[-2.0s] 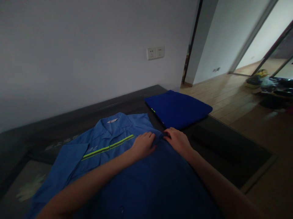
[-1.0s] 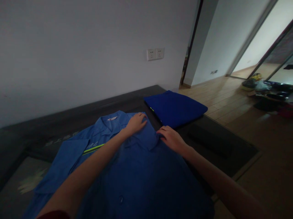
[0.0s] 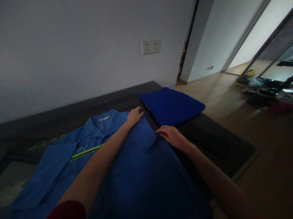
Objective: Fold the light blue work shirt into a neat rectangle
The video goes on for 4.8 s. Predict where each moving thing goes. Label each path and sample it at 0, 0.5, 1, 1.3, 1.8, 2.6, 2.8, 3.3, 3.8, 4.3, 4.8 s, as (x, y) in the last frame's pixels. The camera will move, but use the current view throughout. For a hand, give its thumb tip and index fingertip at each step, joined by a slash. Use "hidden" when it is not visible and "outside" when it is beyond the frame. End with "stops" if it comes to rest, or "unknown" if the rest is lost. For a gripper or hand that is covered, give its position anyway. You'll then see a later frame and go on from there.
light blue work shirt: (117, 169) (116, 175) (111, 179) (110, 178) (110, 165) (114, 171) (115, 166) (116, 166) (114, 172) (105, 180) (110, 195)
left hand: (143, 112)/(142, 110) (153, 145)/(151, 139) (145, 143)/(148, 141) (142, 144)/(147, 141) (148, 145)/(152, 140) (143, 123)/(144, 117) (142, 124)/(143, 117) (144, 118)/(144, 112) (142, 117)/(144, 108) (157, 145)/(159, 135) (157, 144)/(158, 134)
right hand: (161, 132)/(155, 134) (161, 142)/(161, 137) (162, 144)/(157, 144) (164, 146)/(158, 141) (161, 138)/(156, 138) (151, 147)/(147, 137) (150, 152)/(147, 139) (147, 159)/(145, 142) (167, 147)/(161, 140) outside/(203, 204) outside

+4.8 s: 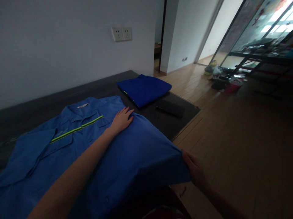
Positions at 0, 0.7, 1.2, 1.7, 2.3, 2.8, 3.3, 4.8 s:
light blue work shirt: (94, 152) (95, 151) (89, 159) (72, 163) (100, 151) (100, 151) (93, 146) (90, 148)
left hand: (133, 117)/(134, 110) (151, 133)/(156, 123) (153, 133)/(157, 123) (132, 128)/(137, 121) (14, 143)/(14, 143) (27, 135)/(28, 136) (17, 131)/(17, 132) (27, 130)/(24, 126)
right hand: (182, 153)/(177, 154) (174, 168)/(169, 163) (175, 162)/(168, 157) (139, 129)/(141, 135) (116, 100)/(121, 99) (118, 97)/(120, 96) (108, 94)/(109, 93) (102, 101)/(103, 96)

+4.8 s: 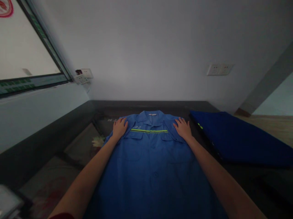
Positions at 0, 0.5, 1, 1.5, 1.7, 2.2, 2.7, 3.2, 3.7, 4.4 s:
light blue work shirt: (153, 167) (152, 179) (146, 189) (138, 192) (138, 191) (139, 186) (155, 184) (172, 174) (181, 178) (187, 180)
left hand: (127, 122)/(127, 118) (85, 145)/(89, 142) outside outside (67, 218)/outside outside outside/(130, 214) outside/(230, 210) outside outside
right hand: (174, 124)/(176, 120) (175, 121)/(174, 120) (126, 128)/(126, 129) (110, 130)/(108, 131) (111, 130)/(109, 131) (117, 125)/(115, 125) (128, 122)/(127, 119) (173, 118)/(168, 113) (188, 132)/(183, 127) (189, 133)/(186, 126)

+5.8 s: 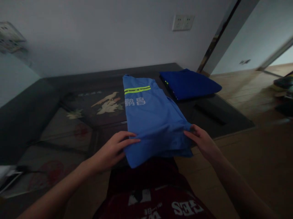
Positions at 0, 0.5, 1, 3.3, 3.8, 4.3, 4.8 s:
light blue work shirt: (153, 119) (153, 116) (157, 123) (149, 132) (150, 131) (152, 130) (153, 128)
left hand: (124, 147)/(139, 141) (160, 166)/(160, 155) (128, 162)/(138, 155) unknown
right hand: (183, 132)/(183, 130) (195, 125)/(189, 121) (198, 147)/(194, 145) (182, 161)/(178, 153) (184, 160)/(180, 156) (185, 155)/(183, 150) (188, 156)/(182, 151)

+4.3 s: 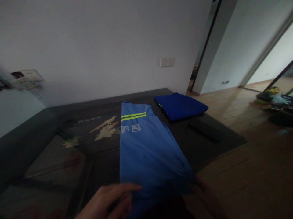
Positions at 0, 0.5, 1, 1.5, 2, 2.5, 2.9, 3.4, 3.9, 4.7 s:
light blue work shirt: (150, 153) (151, 151) (153, 151) (155, 152) (153, 151) (153, 148) (151, 145) (149, 139) (148, 136) (143, 134)
right hand: (188, 183)/(185, 176) (190, 182)/(184, 177) (194, 177)/(189, 174) (195, 177)/(190, 175) (187, 152)/(182, 145) (164, 150)/(164, 139) (164, 151)/(164, 140) (147, 106)/(146, 104) (143, 111)/(143, 108) (132, 101)/(130, 100)

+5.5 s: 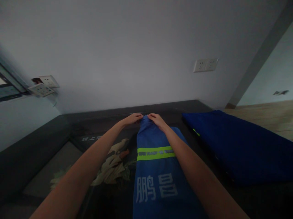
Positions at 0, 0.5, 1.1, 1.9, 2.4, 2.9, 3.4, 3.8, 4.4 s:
left hand: (144, 117)/(142, 120) (144, 120)/(141, 120) (142, 119)/(142, 121) (143, 117)/(141, 120) (143, 119)/(142, 120) (143, 127)/(141, 124) (139, 125)/(138, 120) (139, 123)/(138, 122) (138, 122)/(136, 121)
right hand: (147, 116)/(147, 118) (146, 114)/(148, 119) (146, 118)/(146, 121) (147, 117)/(147, 119) (148, 120)/(147, 118) (148, 118)/(146, 116) (147, 123)/(144, 120) stops

